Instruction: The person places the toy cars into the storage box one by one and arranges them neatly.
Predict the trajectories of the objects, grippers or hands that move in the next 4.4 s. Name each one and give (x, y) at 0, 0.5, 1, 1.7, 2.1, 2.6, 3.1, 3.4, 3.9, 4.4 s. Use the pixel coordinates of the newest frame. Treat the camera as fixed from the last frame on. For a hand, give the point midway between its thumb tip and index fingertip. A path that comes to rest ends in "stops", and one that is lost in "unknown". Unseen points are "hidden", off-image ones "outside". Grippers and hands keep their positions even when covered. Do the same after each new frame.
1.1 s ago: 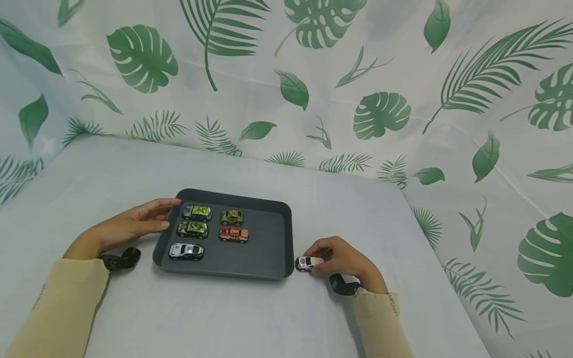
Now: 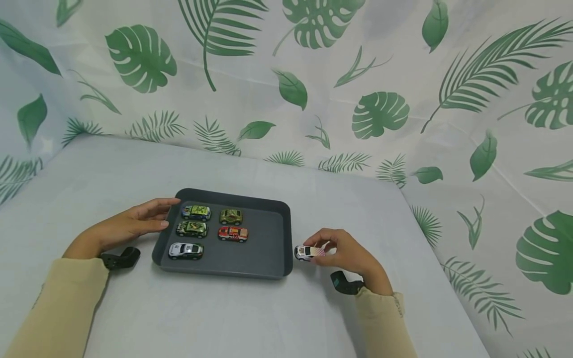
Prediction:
white and pink toy car: (309, 253) (301, 250) (289, 250) (270, 250) (260, 251) (251, 249) (244, 252) (239, 252) (231, 253) (226, 252)
right hand: (318, 253) (308, 251) (296, 251) (278, 251) (268, 251) (259, 250) (252, 251) (247, 252) (239, 252) (235, 252)

